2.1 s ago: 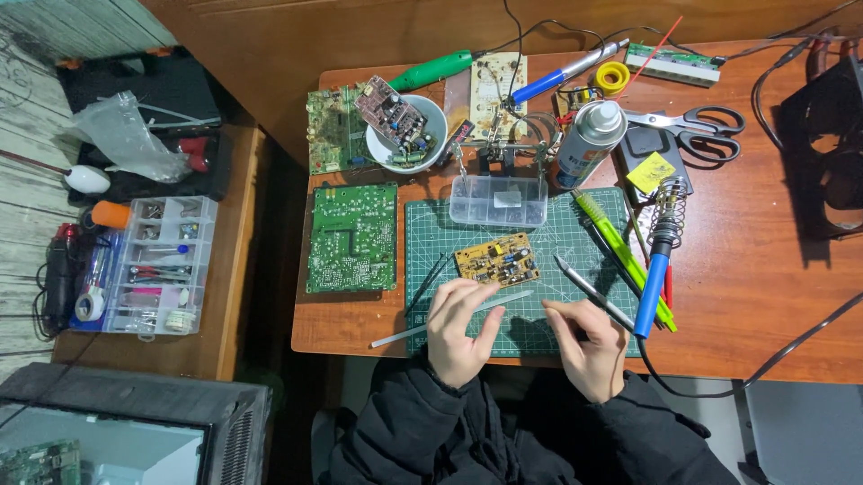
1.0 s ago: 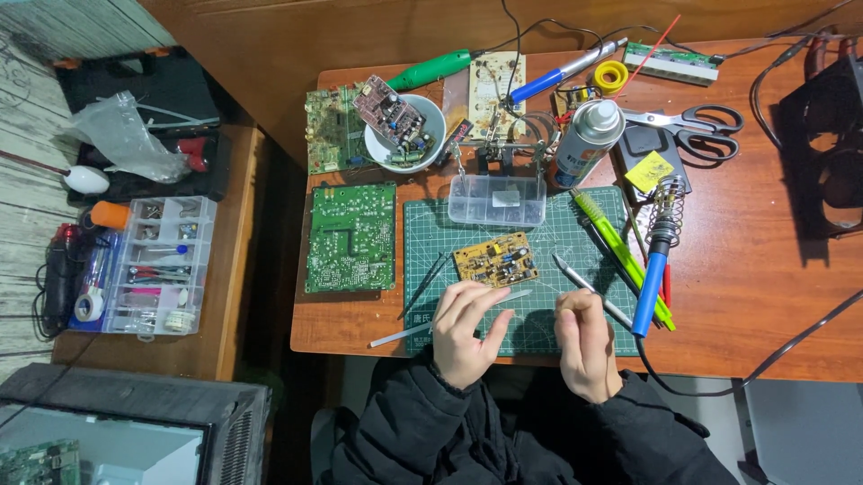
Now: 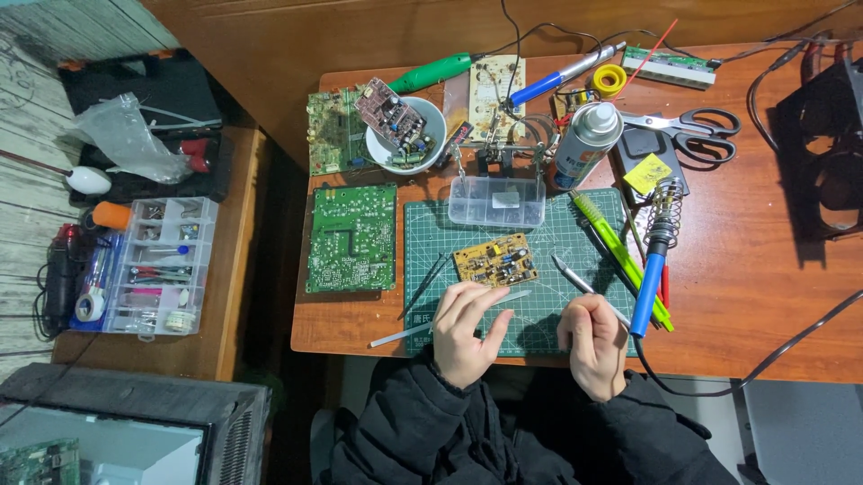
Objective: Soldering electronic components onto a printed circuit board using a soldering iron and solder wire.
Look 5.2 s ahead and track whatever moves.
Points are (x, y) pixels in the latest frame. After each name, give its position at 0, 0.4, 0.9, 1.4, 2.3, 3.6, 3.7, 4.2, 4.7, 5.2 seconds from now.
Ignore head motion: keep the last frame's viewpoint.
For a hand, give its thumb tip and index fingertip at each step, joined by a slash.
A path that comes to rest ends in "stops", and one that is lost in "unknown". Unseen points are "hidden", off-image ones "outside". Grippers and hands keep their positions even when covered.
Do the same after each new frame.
left hand: (511, 311)/(507, 291) (511, 310)/(508, 290) (509, 310)/(509, 293) (506, 308)/(505, 292) (502, 305)/(499, 291) (505, 305)/(500, 291) (504, 305)/(499, 290) (502, 304)/(498, 292) (501, 305)/(498, 291) (502, 292)/(500, 274)
right hand: (578, 307)/(566, 323) (566, 302)/(556, 303) (552, 306)/(571, 288) (545, 308)/(554, 286) (561, 303)/(559, 289) (543, 305)/(546, 297) (540, 305)/(544, 298) (551, 296)/(552, 301) (568, 303)/(565, 301) (561, 303)/(563, 296)

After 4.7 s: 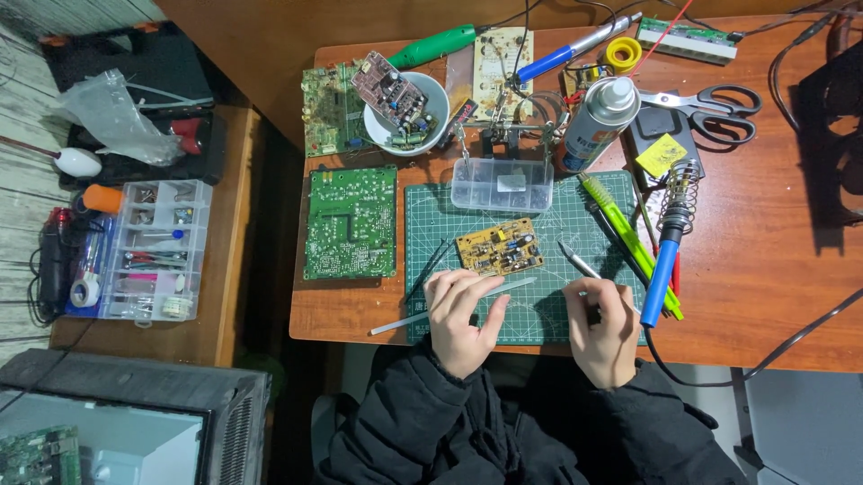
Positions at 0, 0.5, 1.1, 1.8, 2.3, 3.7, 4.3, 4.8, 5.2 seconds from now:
small yellow circuit board: (499, 248) (500, 248) (500, 246) (503, 260) (503, 261) (505, 261) (505, 263) (505, 264) (507, 273)
left hand: (506, 294)/(503, 280) (507, 281)/(505, 263) (504, 268)/(506, 255) (489, 280)/(511, 271) (494, 273)/(502, 261) (525, 302)/(510, 259) (522, 300)/(514, 261) (519, 302)/(513, 263) (515, 300)/(507, 258)
right hand: (574, 291)/(572, 290) (567, 292)/(570, 285) (563, 295)/(564, 284) (563, 295)/(566, 281) (564, 293)/(566, 280) (562, 293)/(564, 280) (560, 293)/(559, 280) (548, 279)/(550, 265) (551, 279)/(550, 268)

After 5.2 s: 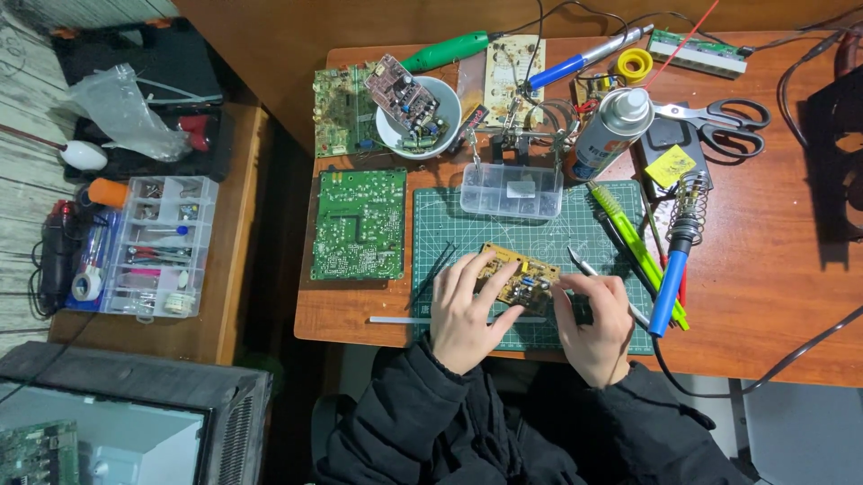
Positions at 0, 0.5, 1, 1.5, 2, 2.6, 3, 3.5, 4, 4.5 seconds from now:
black tweezers: (433, 273) (433, 273) (433, 273) (433, 273) (433, 273) (433, 273) (444, 265) (497, 282) (503, 281) (505, 283)
left hand: (522, 306)/(516, 264) (517, 305)/(524, 264) (530, 311)/(520, 265) (529, 310)/(521, 265) (529, 307)/(520, 275) (471, 277)/(461, 253) (443, 268)/(446, 252) (494, 288)/(502, 280) stops
right hand: (558, 286)/(559, 275) (554, 289)/(562, 282) (546, 274)/(548, 267) (545, 273)/(537, 265) (567, 284)/(568, 272) (578, 288)/(585, 277) (579, 292)/(586, 279) (580, 291)/(590, 277) (580, 289)/(588, 277) (588, 286)/(597, 279)

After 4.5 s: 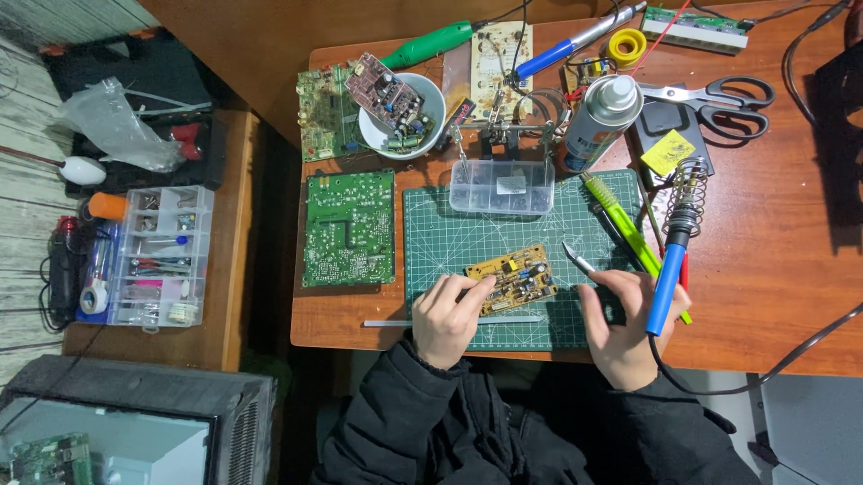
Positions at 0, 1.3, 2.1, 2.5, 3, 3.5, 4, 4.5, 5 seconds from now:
blue soldering iron with black collar: (670, 265) (682, 301) (648, 342) (652, 338) (657, 335) (655, 331) (653, 337) (652, 332) (653, 330)
right hand: (583, 284)/(592, 276) (661, 312)/(676, 284) (631, 368)/(645, 335) (646, 362)/(649, 323) (658, 360)/(659, 324) (657, 357)/(657, 320) (646, 358)/(647, 318) (649, 356)/(649, 318) (654, 354)/(650, 317)

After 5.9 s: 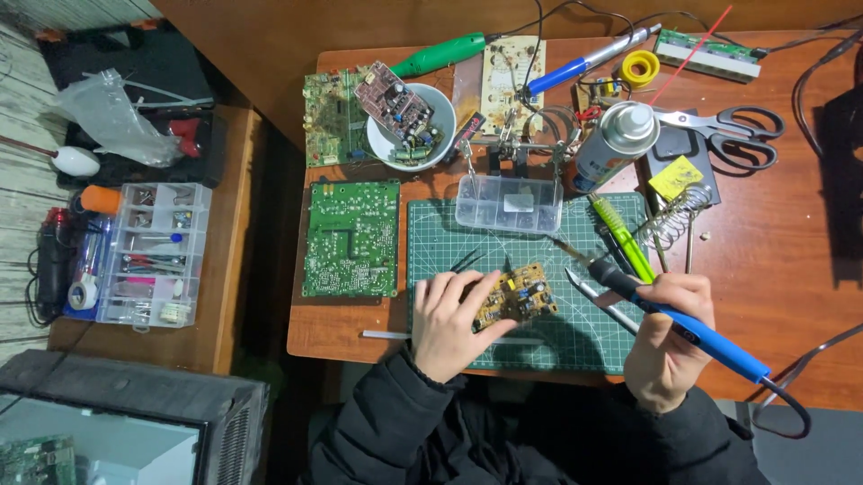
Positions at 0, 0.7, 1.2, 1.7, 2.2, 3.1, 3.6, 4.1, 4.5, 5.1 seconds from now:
blue soldering iron with black collar: (657, 306) (641, 318) (629, 325) (623, 324) (616, 325) (605, 324) (613, 328) (607, 333) stops
right hand: (660, 318)/(638, 295) (619, 321)/(627, 299) (610, 328)/(614, 307) (598, 323)/(609, 307) (587, 324)/(602, 305) (582, 324)/(592, 305) (589, 328)/(599, 307) (583, 332)/(590, 314) stops

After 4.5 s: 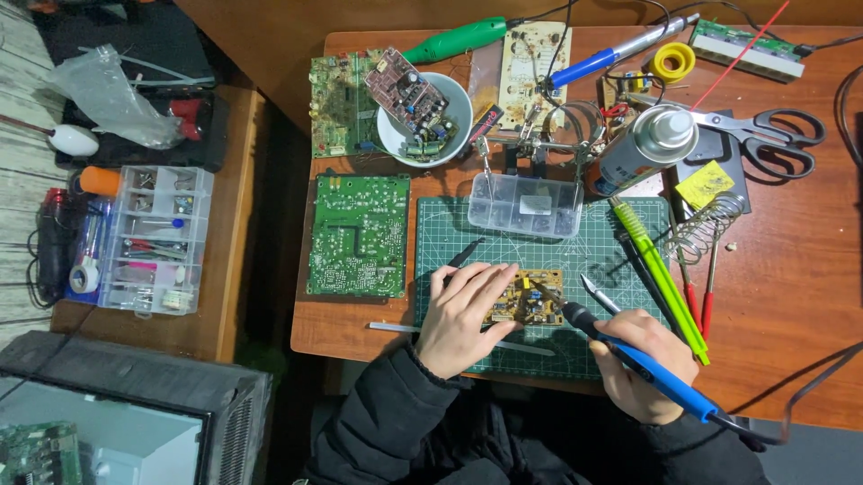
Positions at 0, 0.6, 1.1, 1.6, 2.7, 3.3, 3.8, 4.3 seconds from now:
blue soldering iron with black collar: (616, 346) (620, 347) (619, 348) (655, 365) (622, 351) (622, 352) (639, 362) (649, 359)
left hand: (514, 323)/(511, 269) (518, 323)/(510, 266) (517, 321)/(510, 266) (517, 313)/(515, 273) (520, 313)/(515, 269) (515, 312)/(515, 270) (511, 309)/(518, 275) (512, 305)/(523, 282)
right hand: (593, 346)/(599, 328) (598, 343)/(606, 328) (595, 347)/(601, 327) (640, 363)/(643, 347) (601, 346)/(604, 329) (600, 347)/(604, 331) (619, 360)/(624, 344) (628, 355)/(630, 337)

